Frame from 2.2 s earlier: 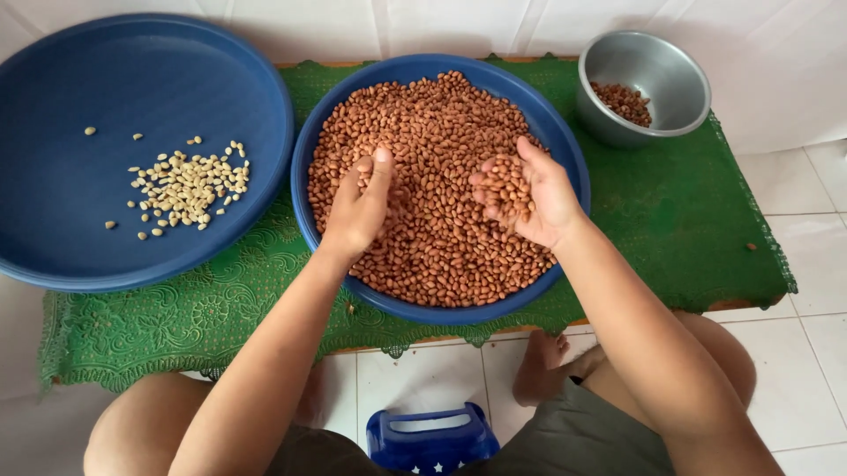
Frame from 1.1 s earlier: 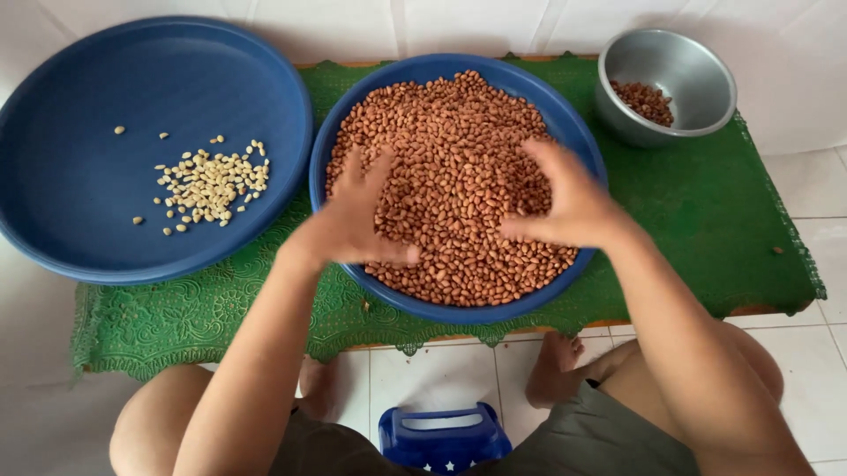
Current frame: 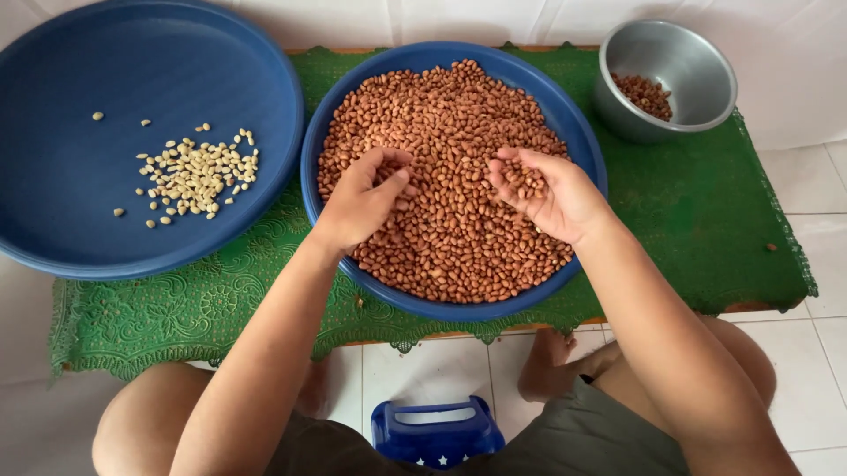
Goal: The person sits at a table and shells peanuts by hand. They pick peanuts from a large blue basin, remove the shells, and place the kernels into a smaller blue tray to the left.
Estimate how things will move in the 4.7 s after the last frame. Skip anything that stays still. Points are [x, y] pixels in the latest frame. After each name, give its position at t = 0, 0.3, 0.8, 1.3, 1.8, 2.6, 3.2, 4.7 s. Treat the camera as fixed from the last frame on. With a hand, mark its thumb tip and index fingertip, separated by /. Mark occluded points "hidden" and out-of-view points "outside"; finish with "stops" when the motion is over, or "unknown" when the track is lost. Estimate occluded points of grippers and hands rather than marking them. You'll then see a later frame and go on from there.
pale peanut kernel: hidden hidden hidden hidden [403, 197] [140, 168] hidden hidden
left hand: [401, 172]/[410, 163] [401, 180]/[416, 157] [390, 223]/[398, 216] [392, 231]/[395, 225] [402, 200]/[398, 203] [123, 160]/[142, 161] [400, 274]/[381, 172] [404, 219]/[392, 212]
right hand: [524, 153]/[501, 153] [543, 147]/[498, 148] [506, 181]/[499, 146] [499, 188]/[496, 156] [500, 192]/[501, 158] [516, 198]/[515, 160] [456, 259]/[474, 170] [434, 278]/[427, 268]

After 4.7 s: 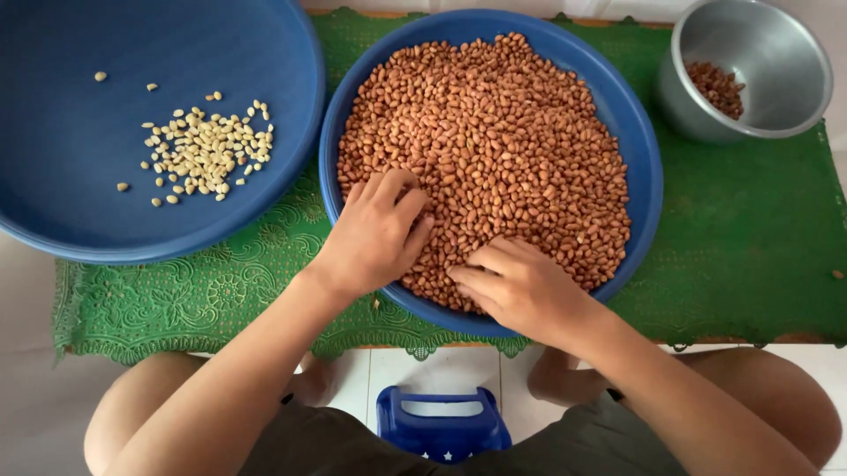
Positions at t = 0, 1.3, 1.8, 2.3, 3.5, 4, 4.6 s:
left hand: [432, 220]/[419, 210] [479, 257]/[486, 248] [469, 249]/[475, 253] [475, 249]/[476, 241] [472, 250]/[479, 238] [474, 248]/[485, 235] [466, 244]/[467, 255]
right hand: [460, 288]/[453, 275] [489, 256]/[483, 251] [484, 251]/[470, 243] [482, 250]/[481, 239] [480, 255]/[482, 245] [479, 255]/[476, 241] [473, 265]/[472, 242]

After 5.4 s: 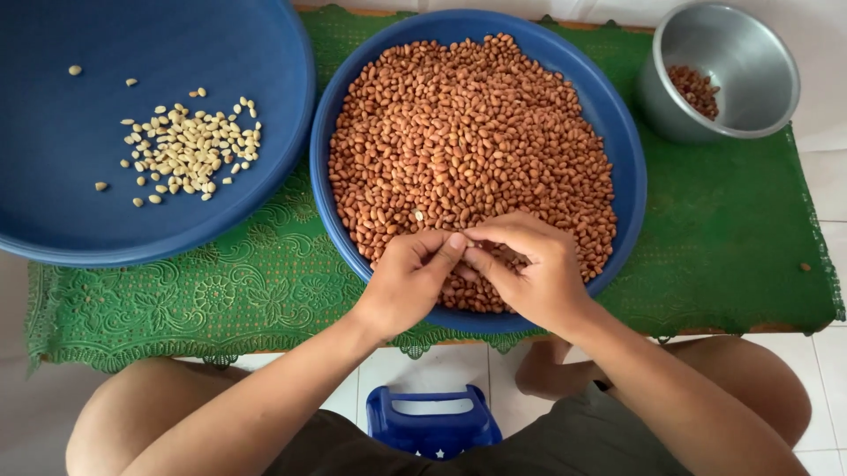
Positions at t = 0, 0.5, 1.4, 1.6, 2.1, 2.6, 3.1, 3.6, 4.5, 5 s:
single peanut: [467, 241] [473, 237] [169, 134] [172, 136] hidden hidden hidden hidden hidden hidden
pale peanut kernel: hidden hidden [449, 251] [449, 251] [449, 251] [449, 251] [459, 255] [466, 259] [460, 244] [473, 233]
left hand: [464, 235]/[480, 257] [464, 241]/[460, 212] [156, 136]/[175, 134] [161, 140]/[177, 137] [169, 92]/[149, 77] [412, 222]/[420, 204] [460, 257]/[467, 247] [463, 256]/[476, 251] [464, 236]/[464, 243] [456, 240]/[457, 206]
right hand: [467, 247]/[464, 226] [481, 245]/[481, 237] [453, 270]/[449, 243] [454, 268]/[454, 242] [456, 257]/[453, 237] [449, 251]/[449, 245] [467, 251]/[459, 248] [473, 260]/[461, 258] [468, 248]/[464, 233] [486, 237]/[480, 230]

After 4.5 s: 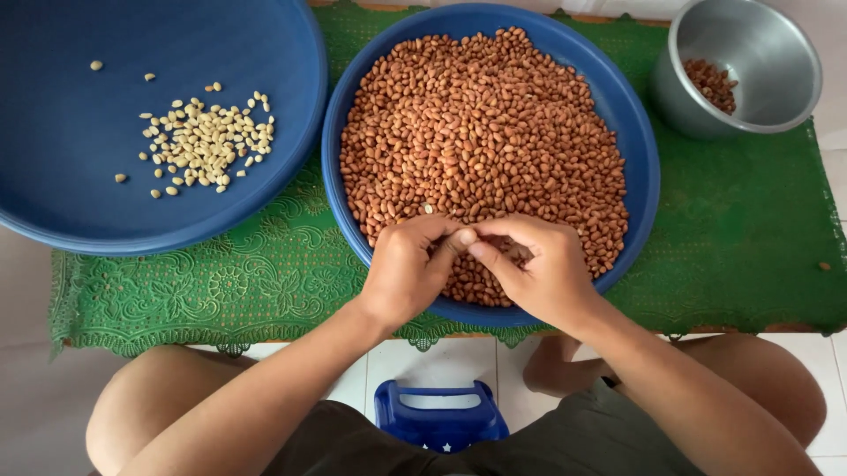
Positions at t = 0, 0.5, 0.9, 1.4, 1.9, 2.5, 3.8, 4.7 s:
pale peanut kernel: [468, 237] [482, 226] [469, 231] [149, 134] hidden hidden hidden hidden
handful of red peanuts: hidden hidden hidden hidden hidden hidden [594, 182] [574, 166]
left hand: [472, 228]/[473, 236] [465, 233]/[466, 199] [464, 231]/[462, 205] [145, 133]/[142, 130] [217, 72]/[211, 69] [438, 239]/[431, 148] [449, 173]/[422, 155] [427, 180]/[436, 145]
right hand: [477, 241]/[472, 226] [494, 230]/[489, 224] [487, 237]/[479, 233] [561, 191]/[561, 178] [583, 170]/[596, 138] [517, 203]/[557, 154] [627, 107]/[585, 168] [590, 132]/[555, 122]

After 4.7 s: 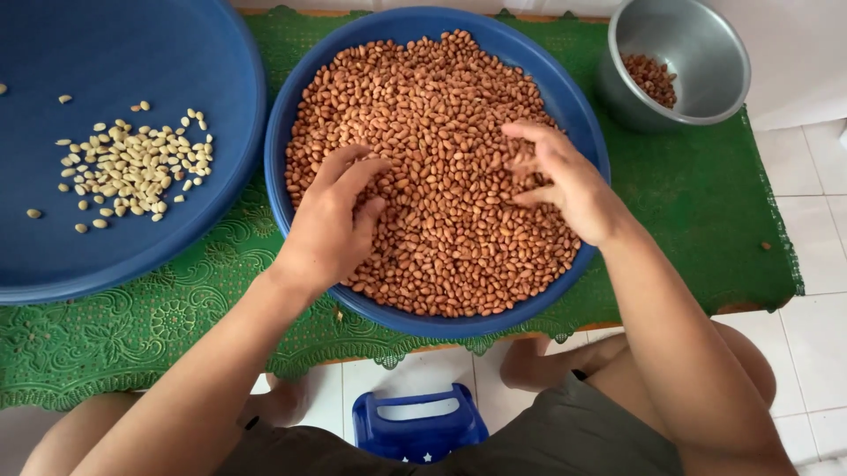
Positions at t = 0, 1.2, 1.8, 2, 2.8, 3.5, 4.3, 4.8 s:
red-skinned peanut: hidden hidden hidden [447, 239] [447, 241] [439, 252] [440, 262] [446, 257]
left hand: [377, 195]/[384, 158] [408, 212]/[410, 190] [425, 242]/[428, 225] [441, 250]/[442, 232] [442, 253]/[450, 243] [435, 251]/[444, 237] [438, 260]/[450, 259] [439, 253]/[447, 250]
right hand: [536, 139]/[504, 127] [461, 202]/[478, 222] [479, 205]/[497, 244] [448, 231]/[440, 227] [456, 230]/[441, 221] [441, 253]/[439, 244] [441, 259]/[436, 257] [446, 255]/[442, 248]

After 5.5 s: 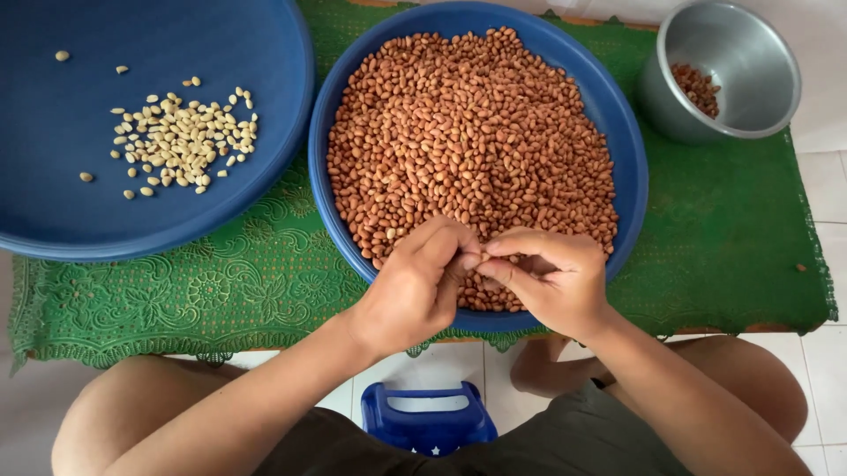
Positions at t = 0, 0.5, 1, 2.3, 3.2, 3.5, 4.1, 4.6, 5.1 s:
left hand: [477, 253]/[479, 255] [476, 252]/[482, 240] [468, 254]/[488, 246] [481, 266]/[495, 262] [480, 252]/[488, 248] [470, 251]/[478, 252] [478, 249]/[484, 240] [482, 265]/[473, 263] [476, 252]/[483, 237]
right hand: [483, 257]/[489, 247] [494, 259]/[490, 249] [497, 260]/[492, 248] [494, 267]/[488, 251] [498, 249]/[489, 256] [483, 255]/[477, 250] [495, 248]/[487, 241] stops

